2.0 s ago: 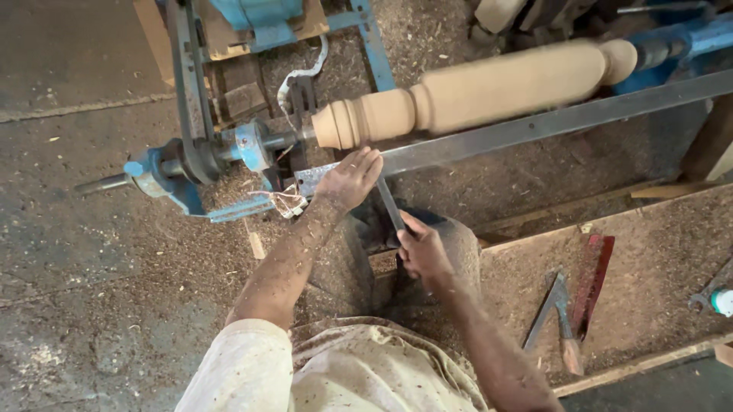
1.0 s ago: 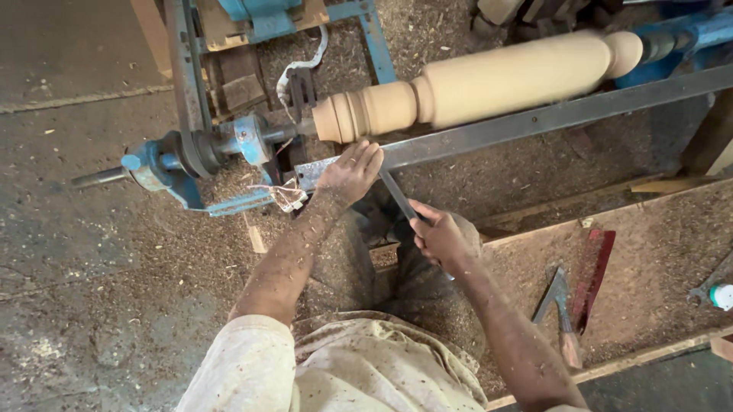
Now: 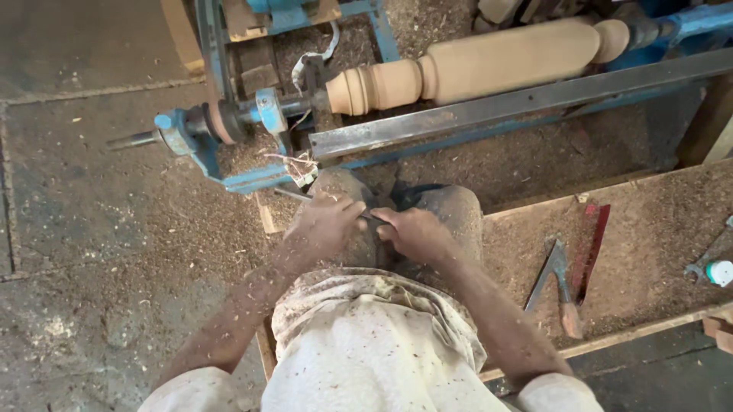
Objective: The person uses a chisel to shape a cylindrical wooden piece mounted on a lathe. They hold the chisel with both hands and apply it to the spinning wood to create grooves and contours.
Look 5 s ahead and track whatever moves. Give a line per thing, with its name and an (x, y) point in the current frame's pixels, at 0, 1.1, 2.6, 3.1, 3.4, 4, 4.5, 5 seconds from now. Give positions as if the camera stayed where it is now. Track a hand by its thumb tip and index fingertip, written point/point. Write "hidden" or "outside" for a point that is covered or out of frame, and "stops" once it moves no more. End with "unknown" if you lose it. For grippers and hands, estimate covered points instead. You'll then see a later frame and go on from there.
dark steel chisel: (347, 211) (400, 156) (410, 147) (413, 145) (412, 145) (399, 154) (406, 149) (422, 142)
left hand: (367, 229)/(365, 202) (395, 123)/(409, 104) (395, 120)/(404, 100) (393, 116)/(399, 97) (396, 116)/(399, 96) (392, 128)/(406, 108) (393, 121)/(406, 101) (394, 120)/(407, 96)
right hand: (383, 231)/(375, 212) (400, 180)/(404, 164) (415, 170)/(414, 152) (419, 164)/(419, 147) (423, 164)/(421, 149) (400, 177)/(402, 162) (409, 166)/(410, 152) (426, 152)/(419, 139)

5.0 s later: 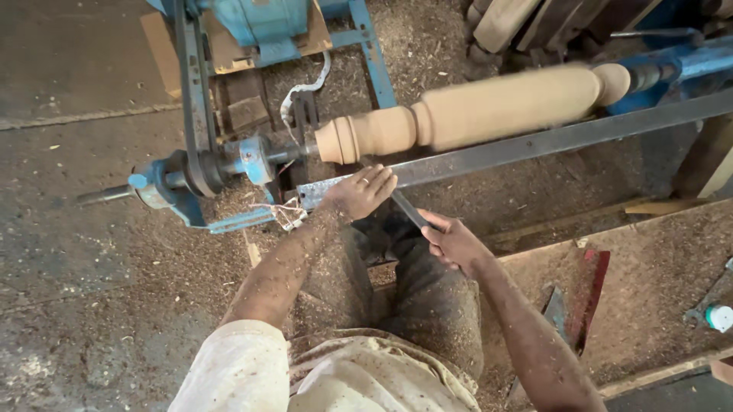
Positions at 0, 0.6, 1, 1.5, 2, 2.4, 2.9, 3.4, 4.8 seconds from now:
dark steel chisel: (417, 219) (391, 229) (407, 222) (420, 220) (420, 218) (422, 218) (422, 222) (410, 222) (422, 211)
left hand: (386, 194)/(400, 171) (390, 202)/(408, 186) (400, 196)/(418, 176) (401, 195)/(418, 174) (402, 185)/(419, 166) (400, 191)/(410, 169) (401, 189)/(408, 170) (399, 195)/(415, 175) (396, 184)/(405, 164)
right hand: (421, 230)/(413, 211) (388, 252)/(392, 231) (404, 243)/(406, 221) (422, 242)/(419, 220) (426, 236)/(425, 216) (427, 232)/(424, 213) (426, 232)/(423, 211) (409, 242)/(411, 220) (429, 227)/(424, 206)

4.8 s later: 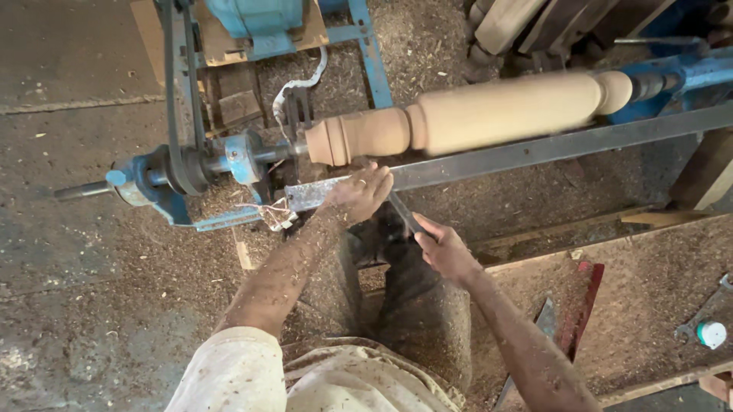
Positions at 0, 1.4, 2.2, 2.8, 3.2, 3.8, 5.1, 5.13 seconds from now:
dark steel chisel: (410, 221) (378, 232) (400, 226) (406, 221) (415, 214) (397, 233) (429, 220) (431, 220)
left hand: (383, 192)/(393, 171) (382, 202)/(395, 185) (387, 196)/(400, 177) (388, 191)/(397, 172) (391, 188)/(397, 167) (392, 201)/(417, 186) (402, 189)/(414, 170) (406, 190)/(417, 171)
right hand: (417, 237)/(413, 215) (371, 253)/(379, 231) (403, 246)/(401, 224) (412, 240)/(408, 216) (425, 229)/(417, 209) (391, 264)/(397, 240) (439, 245)/(434, 223) (440, 245)/(435, 223)

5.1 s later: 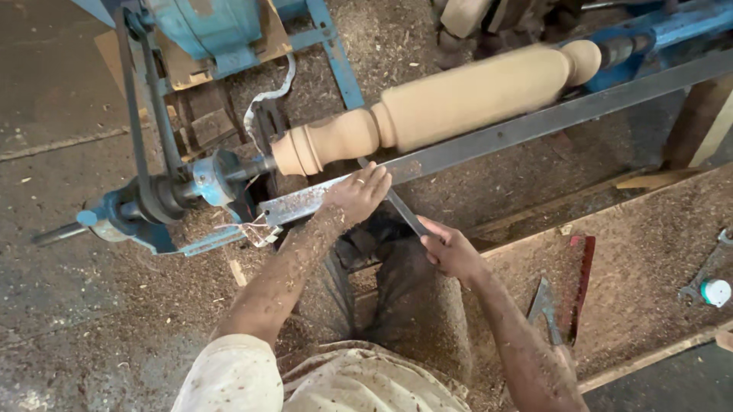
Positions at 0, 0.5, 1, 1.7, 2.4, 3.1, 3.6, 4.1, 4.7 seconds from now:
dark steel chisel: (410, 217) (391, 221) (383, 229) (377, 231) hidden hidden (391, 215) (402, 215) (384, 223)
left hand: (380, 191)/(388, 170) (382, 193)/(395, 171) (390, 193)/(395, 171) (393, 193)/(396, 165) (394, 199)/(406, 174) unknown
right hand: (423, 242)/(417, 220) (399, 251)/(397, 231) (384, 251)/(385, 229) (375, 248)/(379, 227) (405, 239)/(398, 221) unknown

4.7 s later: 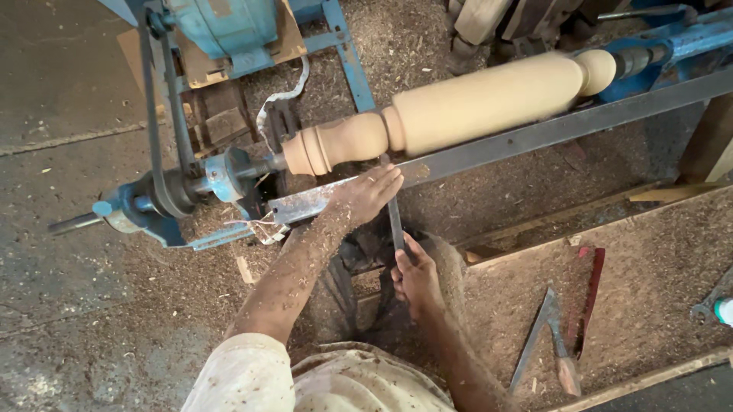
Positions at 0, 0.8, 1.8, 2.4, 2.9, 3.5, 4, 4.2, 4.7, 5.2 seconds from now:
dark steel chisel: (396, 228) (470, 253) (474, 322) stops
long flat silver chisel: (530, 340) (530, 340) (536, 360) (384, 232) (386, 224) (391, 221) (387, 221) (384, 222) (378, 225) (427, 219)
left hand: (388, 193)/(404, 172) (341, 248)/(352, 227) (324, 268)/(319, 240) (377, 209)/(399, 192) (383, 201)/(405, 179) (378, 198)/(403, 178) (379, 197)/(400, 177) (380, 198)/(400, 176) (387, 201)/(395, 176) (397, 206)/(410, 178)
right hand: (397, 253)/(397, 234) (461, 289)/(463, 267) (529, 373)/(532, 374) (384, 258)/(385, 243) (383, 247)/(389, 227) (391, 243)/(394, 223) (384, 240)/(390, 220) (379, 240)/(386, 221) (374, 241)/(376, 224) (440, 238)/(430, 226)

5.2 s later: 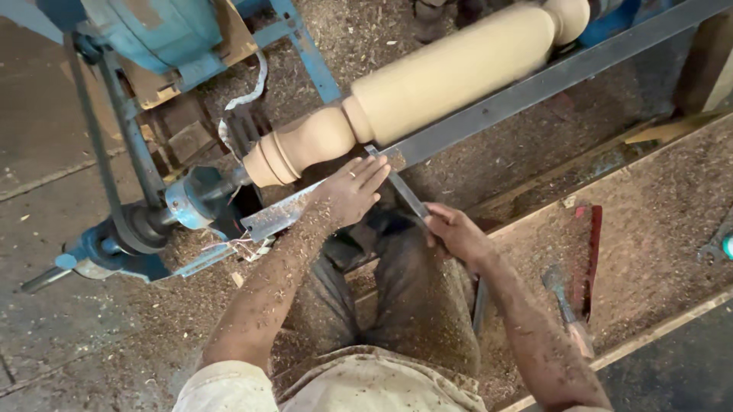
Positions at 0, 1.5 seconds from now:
long flat silver chisel: (413, 203) (383, 207)
left hand: (378, 196)/(386, 165) (371, 177)/(369, 157)
right hand: (428, 221)/(417, 210) (384, 226)/(383, 203)

